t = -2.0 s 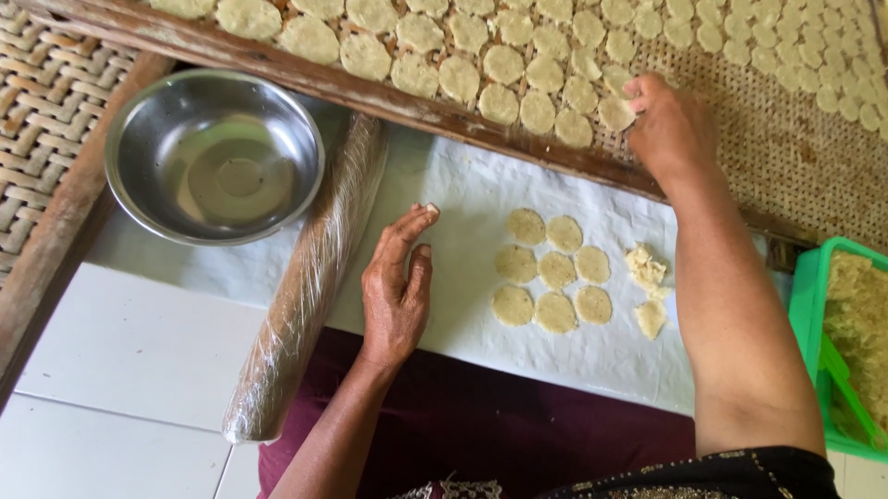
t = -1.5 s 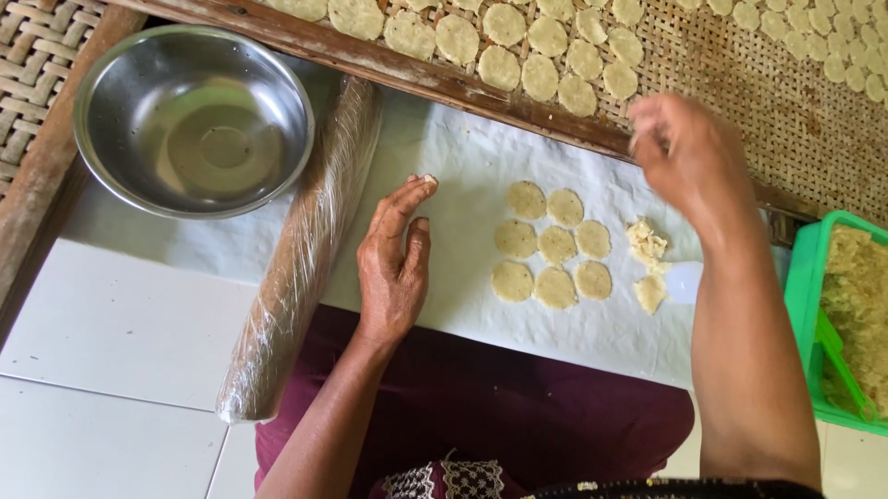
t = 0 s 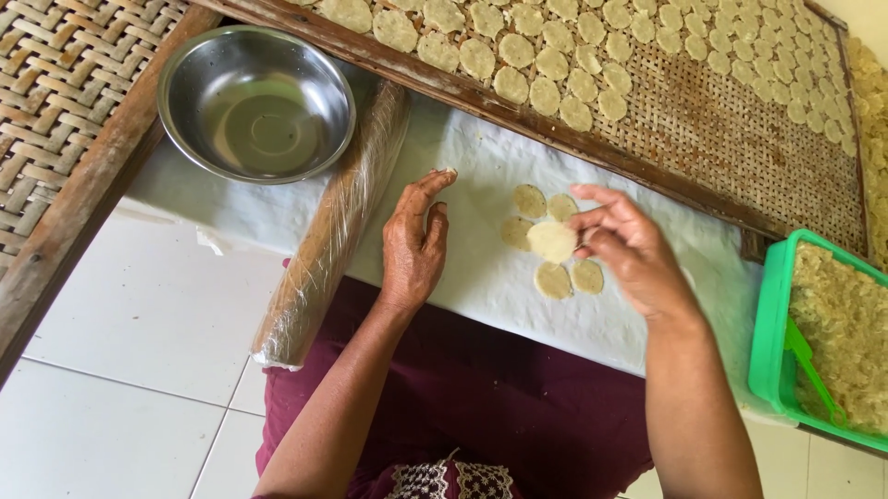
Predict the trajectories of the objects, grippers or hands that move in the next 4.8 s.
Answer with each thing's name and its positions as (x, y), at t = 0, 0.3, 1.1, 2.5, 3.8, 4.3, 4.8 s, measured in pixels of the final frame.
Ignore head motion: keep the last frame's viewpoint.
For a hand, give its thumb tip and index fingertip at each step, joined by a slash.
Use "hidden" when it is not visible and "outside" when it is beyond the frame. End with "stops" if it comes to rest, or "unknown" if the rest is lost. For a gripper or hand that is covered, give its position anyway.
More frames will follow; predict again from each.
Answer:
round dough disc: (552, 241) (632, 163) (609, 138) stops
round dough disc: (587, 276) (587, 276) (587, 276) (582, 279) (664, 130) (638, 83) (633, 72)
right hand: (589, 236)/(576, 194) (664, 171)/(661, 128) (639, 141)/(634, 109) (583, 298)/(589, 283) (692, 116)/(682, 99) (660, 41)/(649, 48) (653, 32)/(646, 43)

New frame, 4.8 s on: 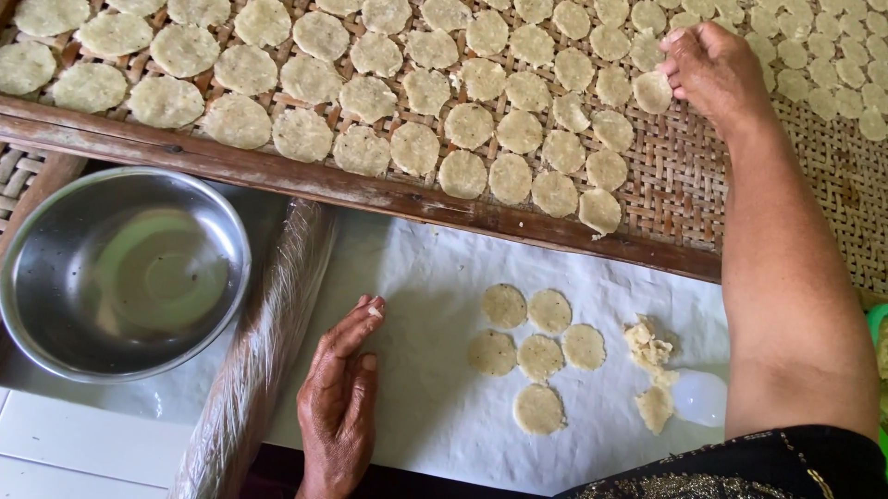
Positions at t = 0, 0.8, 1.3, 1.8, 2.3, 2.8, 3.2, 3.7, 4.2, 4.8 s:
round dough disc: (583, 347) (583, 347) (583, 347) (582, 343) (584, 340) (594, 338) (666, 278) (664, 165) (657, 132) (668, 127)
left hand: (372, 359)/(381, 319) (372, 353)/(381, 313) (369, 358)/(380, 318) (365, 376)/(377, 342) (369, 377)/(382, 344) (371, 377)/(384, 343) (371, 375)/(387, 339) (373, 367)/(387, 328) (373, 361)/(386, 322) (375, 358)/(386, 319)
right hand: (677, 39)/(669, 51) (682, 104)/(664, 39) (640, 213)/(646, 179) (577, 386)/(590, 356) (601, 361)/(593, 324) (628, 354)/(600, 311) (712, 286)/(684, 235) (708, 154)/(677, 111) (697, 134)/(675, 87) (692, 146)/(662, 90)

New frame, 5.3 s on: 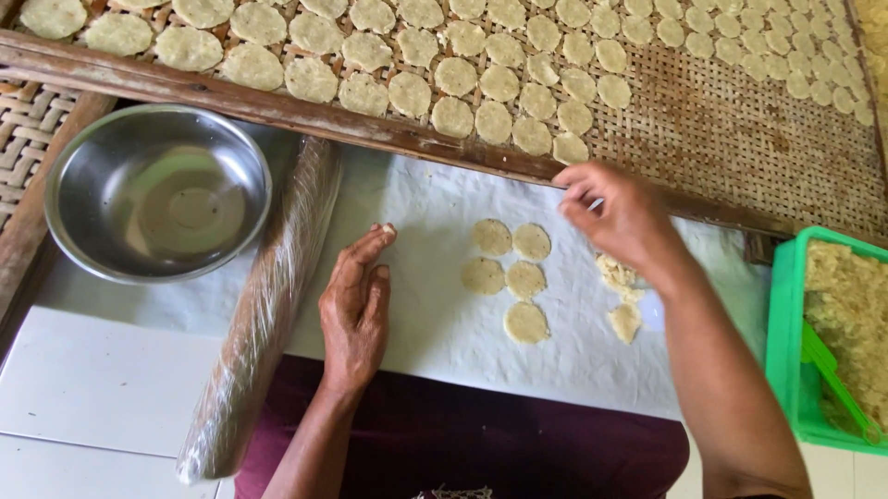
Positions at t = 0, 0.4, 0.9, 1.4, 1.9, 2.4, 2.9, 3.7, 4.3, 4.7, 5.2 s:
round dough disc: (530, 241) (531, 241) (530, 241) (529, 240) (539, 239) (541, 240) (594, 219) (626, 118) (623, 136) (621, 129) (619, 125)
right hand: (563, 208)/(560, 184) (523, 261)/(533, 238) (544, 248)/(534, 223) (526, 262)/(523, 229) (550, 245)/(538, 229) (560, 242)/(546, 232) (615, 217)/(607, 203) (652, 114)/(644, 103) (654, 126)/(636, 119) (651, 119)/(634, 109) (657, 132)/(624, 109)

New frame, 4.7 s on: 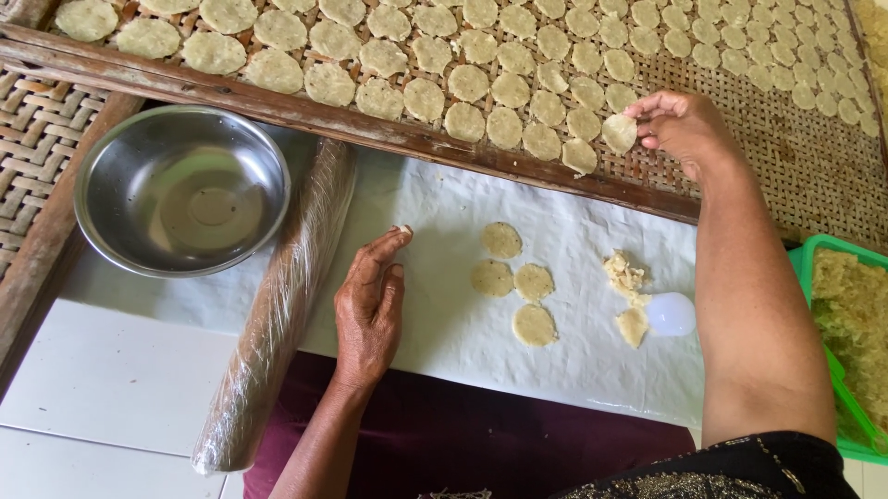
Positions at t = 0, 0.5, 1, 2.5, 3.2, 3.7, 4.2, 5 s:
round dough disc: (501, 240) (501, 240) (501, 240) (609, 192) (615, 161) stops
right hand: (648, 124)/(632, 114) (654, 136)/(622, 114) (659, 142)/(640, 94) (645, 190)/(639, 155) (648, 163)/(649, 137) (652, 171)/(652, 148) (657, 177)/(647, 151) (635, 168)/(640, 153)

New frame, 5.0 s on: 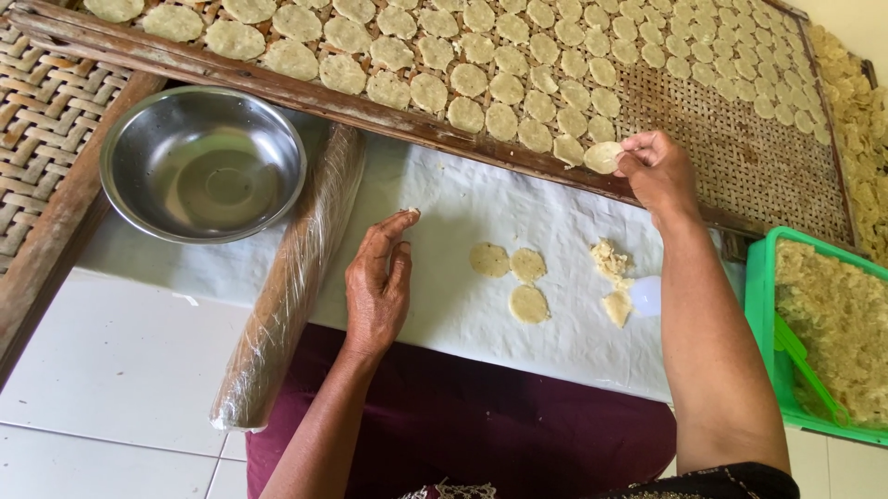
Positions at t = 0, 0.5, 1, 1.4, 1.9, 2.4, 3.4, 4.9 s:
round dough disc: (529, 304) (529, 304) (529, 304) (529, 304) (527, 293) (620, 217) (625, 73) (631, 71)
left hand: (401, 250)/(414, 217) (401, 252)/(414, 217) (400, 250)/(413, 216) (402, 246)/(415, 212) (399, 248)/(412, 215) (403, 246)/(417, 210) (399, 245)/(410, 211) (407, 230)/(419, 195)
right hand: (620, 160)/(625, 146) (621, 151)/(618, 148) (634, 173)/(631, 154) (528, 298)/(536, 282) (534, 301)/(526, 275) (656, 198)/(641, 189) (647, 29)/(635, 45) (545, 236)/(548, 215)

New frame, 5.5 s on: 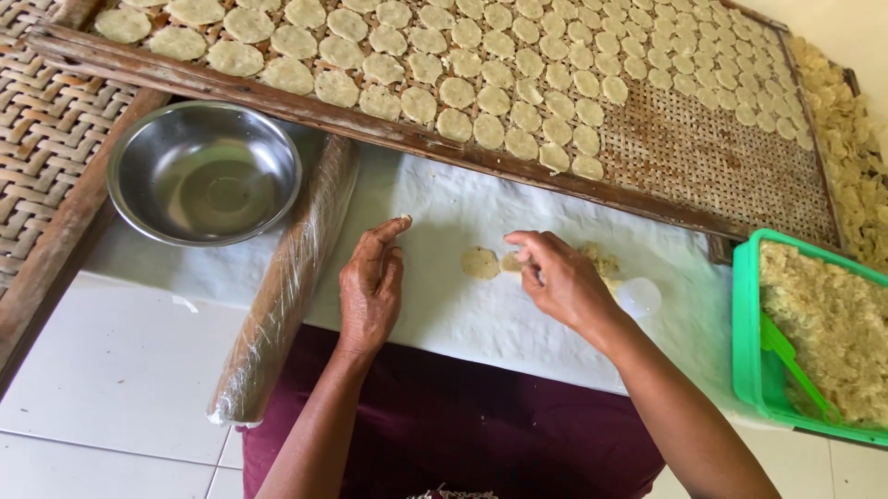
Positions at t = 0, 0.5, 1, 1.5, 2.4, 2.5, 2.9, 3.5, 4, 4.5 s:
round dough disc: (512, 262) (513, 262) (581, 227) (630, 108) (615, 107) (613, 106) (618, 103) (617, 116) stops
round dough disc: (480, 262) (480, 262) (480, 262) (480, 262) (480, 262) (480, 262) (480, 262) (480, 262) (491, 258) (613, 184)
right hand: (526, 270)/(512, 239) (516, 280)/(502, 242) (600, 220)/(594, 191) (650, 98)/(654, 86) (642, 126)/(647, 93) (641, 122)/(646, 93) (637, 147)/(637, 95) (480, 287)/(480, 252) (505, 253)/(490, 223) (644, 181)/(628, 150)

